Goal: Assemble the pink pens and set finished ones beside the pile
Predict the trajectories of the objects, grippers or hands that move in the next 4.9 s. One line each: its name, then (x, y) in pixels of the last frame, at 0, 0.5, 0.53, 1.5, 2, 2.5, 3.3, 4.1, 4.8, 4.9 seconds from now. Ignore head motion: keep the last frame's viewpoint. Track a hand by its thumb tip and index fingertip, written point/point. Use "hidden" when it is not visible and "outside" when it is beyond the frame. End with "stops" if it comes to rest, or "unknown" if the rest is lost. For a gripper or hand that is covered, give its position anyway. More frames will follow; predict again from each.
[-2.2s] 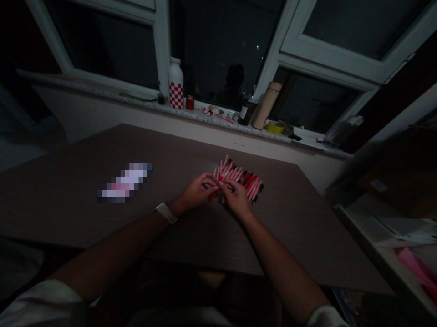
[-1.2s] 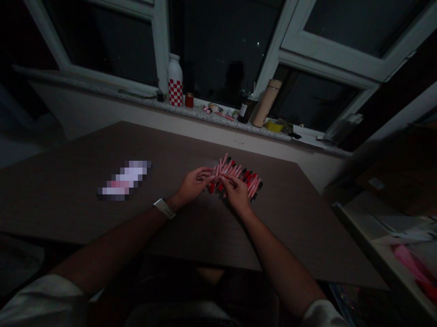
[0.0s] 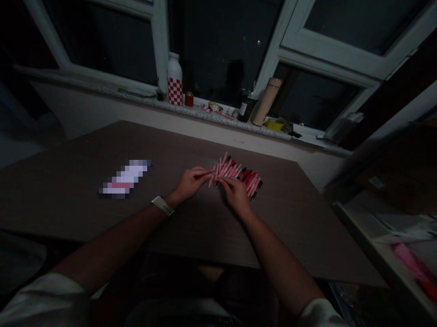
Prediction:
red pen: (210, 174) (215, 182) (215, 182) (216, 181) (216, 182) (215, 182) (218, 180) (208, 170) (209, 173) (206, 174)
left hand: (211, 176)/(214, 172) (214, 185)/(216, 180) (214, 185)/(216, 181) (211, 181)/(214, 180) (212, 183)/(215, 182) (212, 184)/(213, 184) (212, 183)/(215, 183) (212, 175)/(210, 175) (199, 163)/(199, 173) (198, 162)/(196, 174)
right hand: (221, 181)/(216, 179) (218, 186)/(218, 176) (218, 186)/(218, 177) (218, 182)/(218, 183) (220, 179)/(217, 186) (218, 181)/(216, 185) (218, 179)/(218, 183) (211, 186)/(211, 188) (217, 181)/(215, 183) (217, 181)/(215, 182)

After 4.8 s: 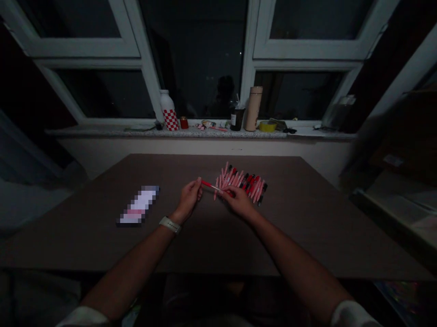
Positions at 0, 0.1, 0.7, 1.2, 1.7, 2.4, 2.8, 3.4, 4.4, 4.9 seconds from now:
red pen: (211, 186) (209, 188) (212, 190) (213, 189) (215, 189) (216, 189) (217, 187) (200, 163) (199, 168) (199, 168)
left hand: (200, 179)/(202, 188) (199, 178)/(200, 190) (203, 180)/(202, 195) (206, 183)/(206, 196) (206, 184)/(205, 197) (214, 192)/(215, 192) (210, 190)/(211, 189) (203, 172)/(200, 174) (220, 184)/(215, 186) (221, 190)/(215, 194)
right hand: (220, 192)/(219, 195) (220, 193)/(219, 194) (222, 190)/(222, 194) (225, 186)/(226, 194) (225, 187)/(226, 193) (240, 176)/(233, 182) (237, 175)/(231, 182) (229, 183)/(224, 184) stops

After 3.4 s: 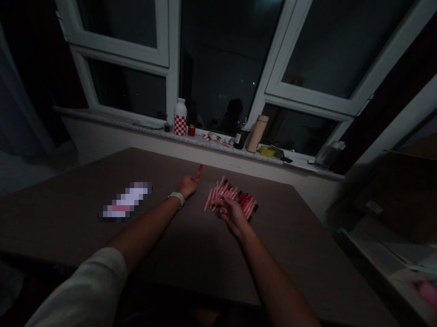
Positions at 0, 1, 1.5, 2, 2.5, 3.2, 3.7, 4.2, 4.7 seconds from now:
pink pen barrel: (208, 200) (208, 200) (208, 200) (203, 201) (212, 199) (221, 199) stops
left hand: (199, 181)/(196, 182) (214, 196)/(208, 197) (213, 202)/(207, 205) (208, 203)/(200, 208) (208, 205)/(204, 208) (208, 204)/(208, 202) (205, 199)/(208, 196) (203, 197)/(206, 196) (208, 200)/(209, 204)
right hand: (224, 197)/(219, 197) (225, 198)/(220, 198) (224, 199)/(220, 199) (223, 200)/(220, 200) (214, 203)/(214, 203) (221, 197)/(219, 205) stops

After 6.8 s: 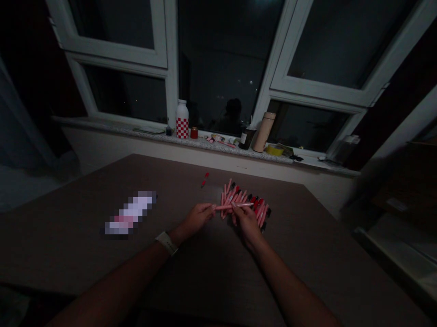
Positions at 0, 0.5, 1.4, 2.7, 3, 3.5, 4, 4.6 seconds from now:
pink pen barrel: (236, 206) (235, 207) (236, 207) (236, 206) (237, 206) (240, 204) (249, 205) (248, 206)
short pink pen section: (220, 208) (218, 209) (218, 209) (219, 207) (220, 207) (218, 205) (212, 204) (206, 204)

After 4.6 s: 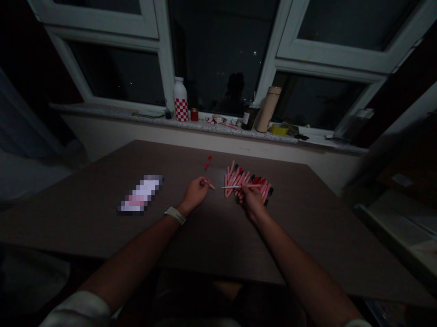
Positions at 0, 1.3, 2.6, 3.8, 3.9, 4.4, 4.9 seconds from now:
pink pen barrel: (250, 185) (249, 186) (253, 184) (235, 190) stops
thin white pen refill: (231, 187) (231, 188) (214, 180) (211, 186) stops
left hand: (209, 180)/(211, 184) (207, 186)/(207, 185) (204, 182)/(204, 183) (224, 201)/(223, 198) (224, 201)/(223, 198) (222, 197)/(219, 198) (219, 191)/(218, 191)
right hand: (240, 182)/(239, 189) (239, 183)/(239, 190) (243, 180)/(240, 186) (226, 194)/(228, 196) stops

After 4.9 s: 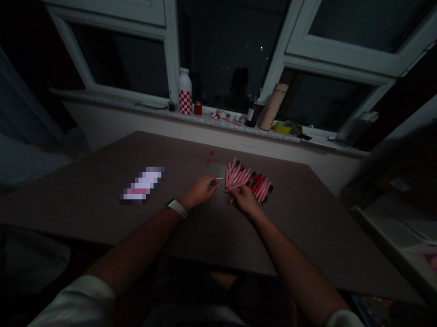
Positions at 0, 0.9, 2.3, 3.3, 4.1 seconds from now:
left hand: (220, 185)/(218, 186) (214, 187)/(214, 186) (202, 177)/(204, 177) (207, 182)/(208, 181) (214, 184)/(216, 184)
right hand: (229, 188)/(228, 190) (228, 188)/(228, 191) (224, 198)/(224, 196) stops

